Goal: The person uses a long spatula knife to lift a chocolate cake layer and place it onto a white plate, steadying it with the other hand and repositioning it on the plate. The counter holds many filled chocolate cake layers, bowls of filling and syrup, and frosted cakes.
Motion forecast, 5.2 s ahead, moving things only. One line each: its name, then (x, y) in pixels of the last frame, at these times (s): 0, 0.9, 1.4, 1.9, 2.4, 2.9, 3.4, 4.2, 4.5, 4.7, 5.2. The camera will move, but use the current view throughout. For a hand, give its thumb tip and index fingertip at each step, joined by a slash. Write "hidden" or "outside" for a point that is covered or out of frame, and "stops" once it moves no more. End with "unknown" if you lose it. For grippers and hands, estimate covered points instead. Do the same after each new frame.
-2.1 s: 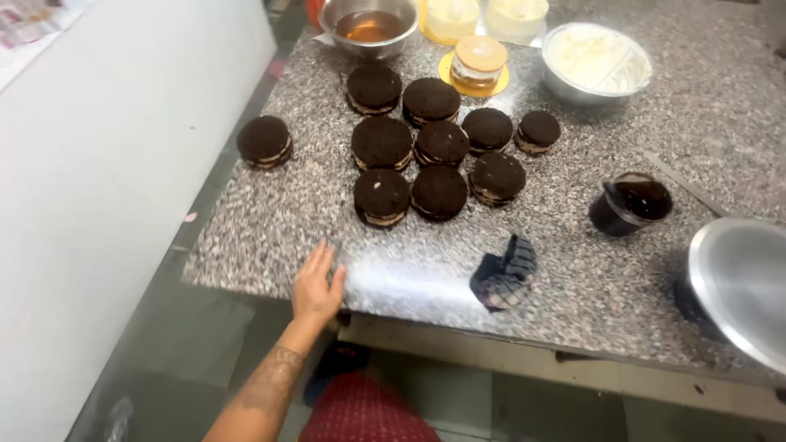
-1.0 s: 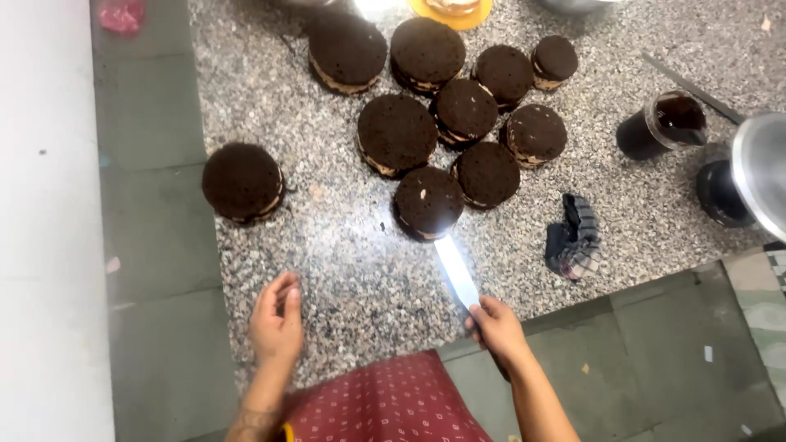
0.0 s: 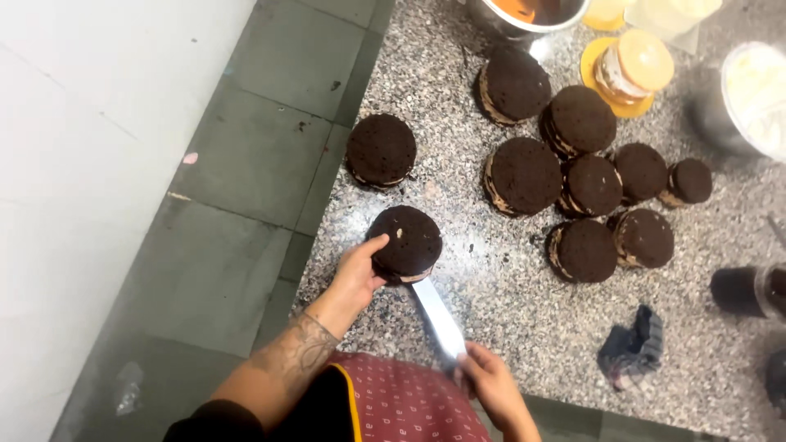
long metal spatula with black handle: (445, 329) (499, 318) (481, 293) (481, 293) (481, 293) (481, 293) (481, 293) (481, 266) (432, 248) (417, 257) (417, 252)
small filled chocolate cake with cream spot on top: (404, 243) (416, 231) (405, 206) (408, 201) (411, 203) (409, 208) (407, 220) (400, 242) stops
left hand: (382, 236)/(390, 237) (345, 213)/(370, 213) (382, 179)/(403, 176) (393, 182)/(404, 173) (397, 185)/(408, 171) (389, 182)/(405, 170) (373, 184)/(394, 172) (302, 141)/(387, 151) (331, 152)/(439, 169) (344, 152)/(430, 166) (232, 186)/(291, 172)
right hand: (464, 359)/(454, 354) (513, 356)/(519, 349) (436, 235)/(446, 215) (429, 226)/(441, 206) (429, 224)/(443, 205) (380, 238)/(406, 198) (435, 241)/(452, 220) (478, 311)/(476, 313) (435, 297)/(438, 298) (421, 308)/(421, 314) (431, 307)/(431, 276)

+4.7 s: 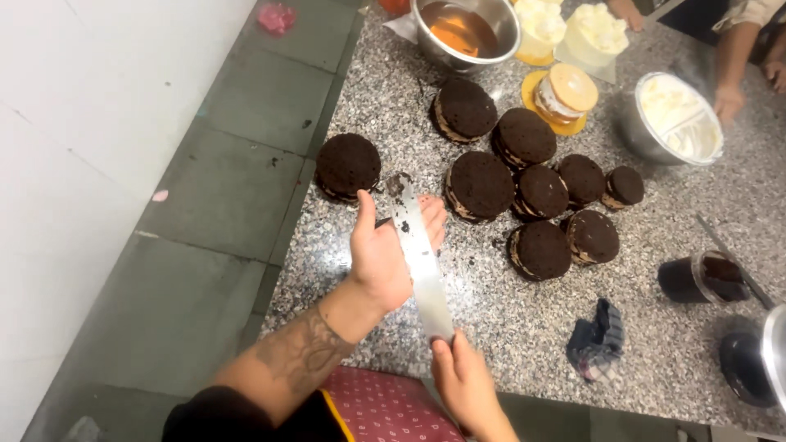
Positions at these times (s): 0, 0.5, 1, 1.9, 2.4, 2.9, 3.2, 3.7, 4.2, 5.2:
long metal spatula with black handle: (427, 289) (424, 283) (440, 299) (468, 328) (491, 271) (435, 207) (422, 230) (480, 305) (462, 310) (505, 341)
left hand: (356, 194)/(436, 198) (243, 239)/(295, 220) (245, 266)/(286, 246) (331, 267)/(333, 255) (303, 378)/(265, 362) (293, 379)/(256, 362) (291, 374)/(257, 356) (300, 361)/(272, 342) (306, 330)/(282, 305) (314, 313)/(292, 281)
right hand: (443, 338)/(443, 344) (450, 336)/(445, 305) (467, 367)/(461, 335) (490, 387)/(489, 353) (544, 288)/(523, 271) (408, 218)/(406, 229) (420, 247)/(417, 252) (515, 351)/(503, 326) (491, 362)/(484, 334) (501, 371)/(496, 368)

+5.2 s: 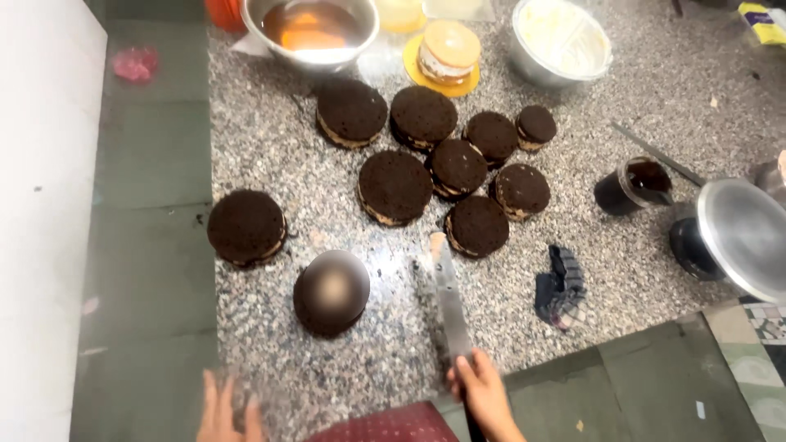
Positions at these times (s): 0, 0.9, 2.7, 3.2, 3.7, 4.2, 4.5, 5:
long metal spatula with black handle: (454, 329) (461, 327) (441, 332) (441, 332) (441, 332) (441, 332) (430, 319) (441, 322)
left hand: (258, 390)/(224, 369) (400, 145)/(400, 138) (189, 316)/(167, 300) (195, 307)/(181, 293) (208, 312)/(199, 295) (198, 311)/(193, 295) (206, 309)/(198, 294) (199, 311)/(189, 298)

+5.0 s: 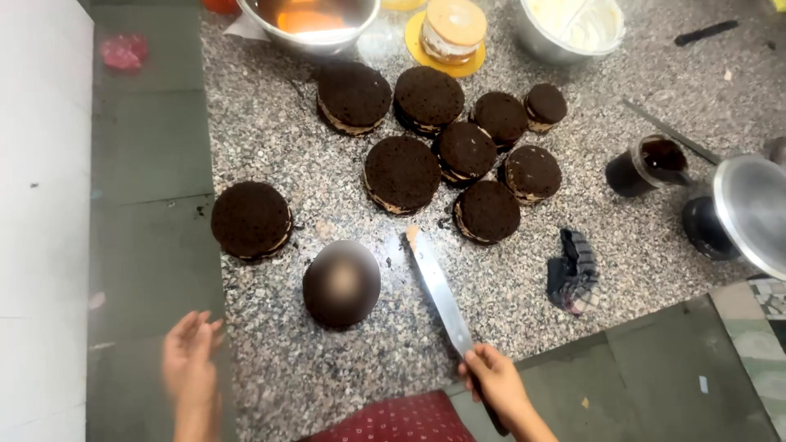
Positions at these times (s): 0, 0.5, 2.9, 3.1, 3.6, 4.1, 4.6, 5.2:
long metal spatula with black handle: (453, 323) (418, 249) hidden (762, 263) outside outside outside outside
large filled chocolate cake: (402, 174) (393, 166) hidden (767, 189) outside outside outside outside
left hand: (209, 328)/(198, 315) (206, 322)/(197, 310) (764, 187)/(752, 186) (723, 218)/(724, 213) outside/(779, 260) outside outside outside
right hand: (467, 356)/(462, 356) (420, 262)/(417, 269) unknown

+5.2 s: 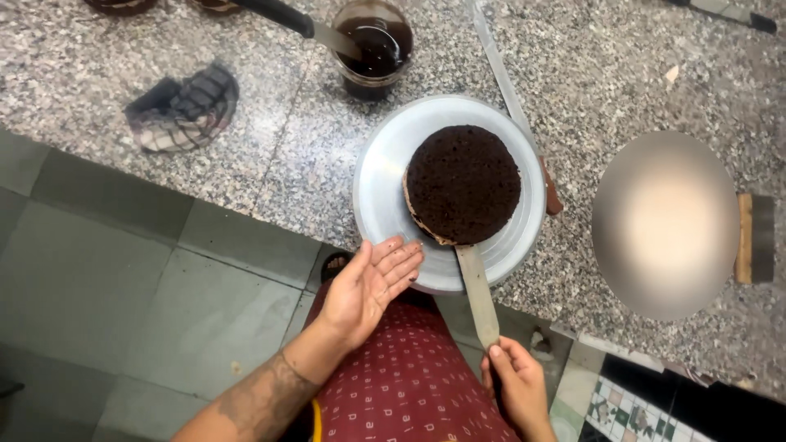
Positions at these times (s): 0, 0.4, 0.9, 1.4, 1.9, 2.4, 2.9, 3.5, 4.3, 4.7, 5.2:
long metal spatula with black handle: (483, 313) (480, 314) (556, 354) (553, 270) (565, 290) stops
large filled chocolate cake: (462, 185) (465, 187) (475, 198) (475, 198) (459, 207) (451, 196) (444, 197) (449, 200) (449, 192) (447, 197) (440, 196)
left hand: (362, 242)/(402, 240) (371, 245)/(404, 242) (364, 222)/(383, 210) (347, 193)/(353, 187) (388, 150)/(404, 120) (382, 148)/(406, 121) (376, 140)/(402, 121) (394, 152)/(414, 130) (401, 150)/(418, 120) (402, 150)/(419, 120) (398, 140)/(417, 115)
right hand: (495, 350)/(485, 345) (494, 351)/(483, 346) (560, 392)/(557, 384) (542, 275)/(558, 262) (559, 236)/(540, 195) (565, 237)/(547, 191) (554, 225)/(534, 185) (551, 225)/(534, 187) (553, 231)/(533, 186) (548, 237)/(528, 192) (565, 240)/(560, 208)

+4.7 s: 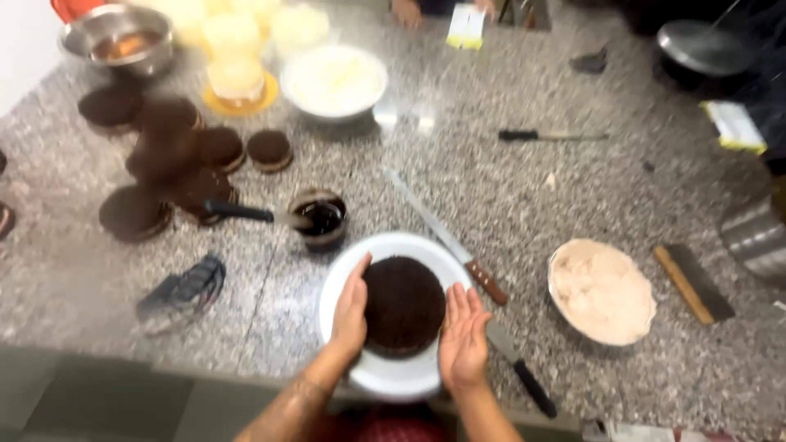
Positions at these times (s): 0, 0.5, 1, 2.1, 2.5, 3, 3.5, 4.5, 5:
large filled chocolate cake: (402, 306) (397, 307) (397, 302) (397, 306) (395, 308) (396, 307) (397, 306) (402, 293) (398, 286)
right hand: (491, 314)/(468, 284) (503, 311)/(496, 289) (505, 311)/(499, 290) (507, 308)/(501, 290) (506, 306)/(501, 291) (504, 309)/(501, 293) (496, 316)/(496, 299) unknown

